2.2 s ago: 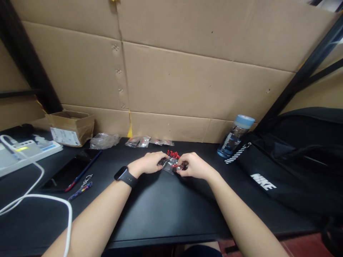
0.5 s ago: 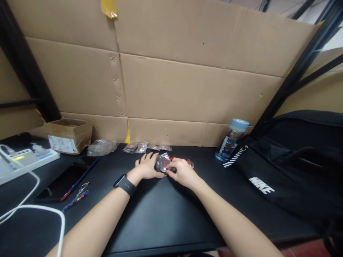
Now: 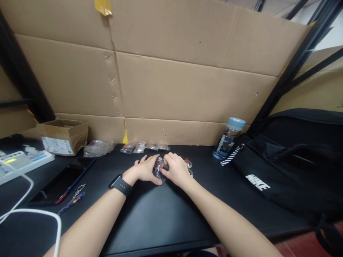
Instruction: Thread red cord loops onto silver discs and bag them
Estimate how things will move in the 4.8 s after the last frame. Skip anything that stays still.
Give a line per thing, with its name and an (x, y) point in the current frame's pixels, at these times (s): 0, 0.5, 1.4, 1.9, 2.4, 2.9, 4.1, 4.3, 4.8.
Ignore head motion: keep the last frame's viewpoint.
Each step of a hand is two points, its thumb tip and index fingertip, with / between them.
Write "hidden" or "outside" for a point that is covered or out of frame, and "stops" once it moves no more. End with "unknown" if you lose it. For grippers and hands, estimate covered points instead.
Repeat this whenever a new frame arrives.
small clear plastic bag: (159, 168) (156, 160) (161, 161) (164, 158) (159, 164) (158, 165) (138, 146) (135, 146) (128, 148)
silver disc with red loop: (159, 169) (157, 160) (163, 163) (164, 160) (160, 164) (158, 165) hidden hidden hidden
left hand: (160, 185)/(160, 156) (159, 167)/(164, 148) (162, 168)/(166, 154) (160, 162)/(161, 153) (156, 163)/(157, 151) (154, 165)/(159, 160) (146, 145)/(151, 142) (142, 150)/(146, 144) (94, 153)/(96, 146)
right hand: (162, 169)/(165, 165) (173, 164)/(169, 161) (168, 160)/(167, 157) (170, 162)/(169, 153) (167, 166)/(163, 161) (162, 175)/(160, 167) (188, 153)/(186, 149) (187, 154)/(185, 151) (187, 160)/(183, 156)

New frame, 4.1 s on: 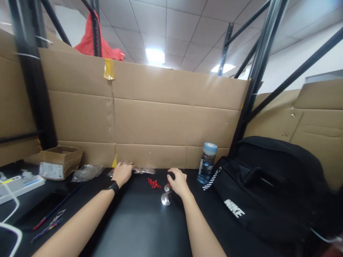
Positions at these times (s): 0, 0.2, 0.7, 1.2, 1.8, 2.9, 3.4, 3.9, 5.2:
small clear plastic bag: (124, 170) (121, 171) (114, 173) stops
small clear plastic bag: hidden hidden hidden hidden hidden (88, 174) (128, 194) (125, 193) (113, 191)
left hand: (131, 169)/(137, 166) (127, 175)/(133, 168) (82, 177)/(86, 170) (89, 177)/(88, 180) (82, 165)/(82, 164) (90, 173)/(91, 166) (111, 192)/(125, 181) (122, 194)/(133, 189) (154, 184)/(156, 184)
right hand: (169, 177)/(168, 173) (168, 178)/(168, 175) (169, 184)/(166, 181) (170, 184)/(168, 184) (170, 185)/(168, 184) (169, 185)/(167, 184) (170, 184)/(167, 182) (165, 183)/(164, 181) (169, 204)/(163, 191)

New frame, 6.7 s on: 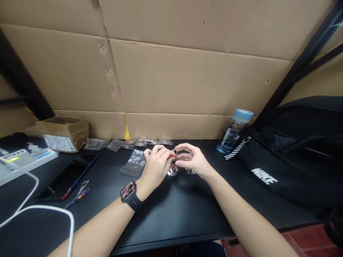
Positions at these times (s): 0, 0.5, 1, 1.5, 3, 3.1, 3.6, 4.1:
silver disc: (175, 155) (175, 153) (177, 155) (181, 159) (174, 162) stops
red cord loop: (172, 156) (171, 153) (172, 155) (178, 155) (175, 165) (175, 164) stops
left hand: (173, 157)/(175, 157) (172, 154)/(174, 154) (175, 160)/(176, 152) (176, 165)/(176, 157) (171, 162)/(170, 163) (171, 162)/(170, 164) (165, 161)/(167, 159) (164, 157)/(166, 154)
right hand: (176, 166)/(176, 149) (178, 154)/(174, 152) (176, 159)/(178, 159) (186, 156)/(186, 156) (177, 166)/(176, 163) (177, 166)/(174, 162) (169, 175)/(168, 160) (170, 171)/(167, 160)

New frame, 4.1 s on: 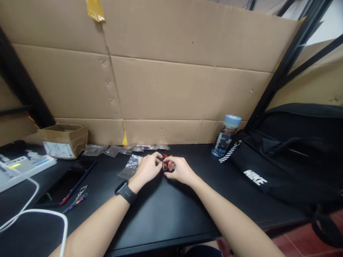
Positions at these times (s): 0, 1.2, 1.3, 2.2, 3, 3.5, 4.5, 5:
small clear plastic bag: (130, 167) (157, 175) (159, 177) stops
silver disc: (168, 166) (168, 168) (168, 169) (175, 174) (170, 175) (166, 176) (163, 176) (163, 177)
red cord loop: (170, 166) (175, 166) (175, 167) (173, 172) (169, 172) (167, 172) (161, 173) (161, 174)
left hand: (160, 161)/(162, 158) (152, 178)/(164, 170) (155, 180)/(164, 171) (163, 190)/(165, 171) (163, 190)/(165, 173) (163, 189)/(166, 173) (162, 187)/(164, 172) (163, 186)/(164, 174)
right hand: (166, 175)/(163, 164) (171, 175)/(166, 168) (171, 176)/(166, 171) (175, 182)/(172, 176) (167, 184)/(165, 175) (167, 181)/(165, 175) (165, 180)/(164, 174) (166, 181)/(162, 176)

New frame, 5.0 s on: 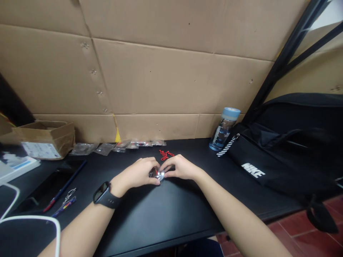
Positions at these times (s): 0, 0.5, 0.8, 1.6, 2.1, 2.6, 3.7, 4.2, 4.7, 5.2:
small clear plastic bag: (156, 174) (155, 175) (155, 174) (155, 173) (154, 173) (146, 168) (152, 166) (152, 167) (153, 169) (155, 167)
silver disc: (160, 175) (158, 175) (158, 175) (157, 173) (156, 173) (153, 171) (154, 172) (154, 171) (154, 169) (157, 167)
red cord loop: (158, 171) (155, 172) (155, 171) (154, 171) (154, 171) (151, 169) (154, 176) (153, 172) (155, 170) (158, 167)
left hand: (160, 184)/(161, 171) (158, 187)/(159, 172) (156, 183)/(160, 171) (156, 183)/(159, 169) (154, 181)/(160, 173) (150, 171)/(150, 153) (147, 175)/(158, 156) (155, 174)/(158, 161) (155, 169)/(157, 166) (158, 174)/(159, 163)
right hand: (163, 179)/(159, 174) (161, 179)/(158, 172) (160, 179)/(159, 173) (160, 178)/(159, 172) (164, 175)/(161, 172) (157, 176)/(158, 168) (162, 169)/(158, 167) (157, 176)/(158, 170) (158, 175)/(157, 168) (164, 171)/(162, 162)

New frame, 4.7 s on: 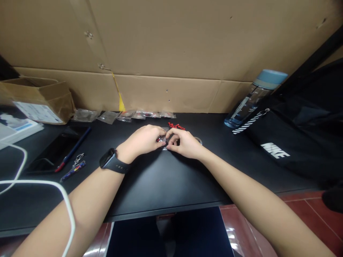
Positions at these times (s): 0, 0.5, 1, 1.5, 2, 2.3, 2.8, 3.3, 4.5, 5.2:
small clear plastic bag: (163, 141) (165, 139) (165, 136) (171, 133) (170, 129) (172, 130) (174, 131) (173, 138) (157, 113) (168, 113)
silver disc: (163, 141) (167, 140) (166, 135) (170, 131) (171, 130) (174, 132) (173, 132) (172, 138) hidden hidden
red cord loop: (165, 143) (168, 140) (169, 138) (171, 135) (174, 131) (175, 133) (175, 131) hidden hidden hidden
small clear plastic bag: (108, 116) (108, 116) (108, 116) (108, 116) (108, 116) (108, 116) (108, 116) (108, 116) (102, 114) (169, 135)
left hand: (165, 142)/(167, 139) (169, 147)/(170, 136) (169, 142)/(169, 133) (168, 136)/(168, 138) (164, 122)/(162, 124) (165, 121)/(162, 122) (167, 132)/(165, 125) (166, 138)/(169, 136) (115, 116)/(116, 118) (169, 144)/(167, 140)
right hand: (168, 148)/(167, 140) (174, 144)/(172, 135) (174, 140)/(172, 131) (182, 133)/(175, 133) (179, 127)/(178, 128) (181, 124)/(181, 125) (179, 130)/(180, 131) (181, 137)/(174, 137) (164, 109)/(163, 110) (200, 148)/(191, 138)

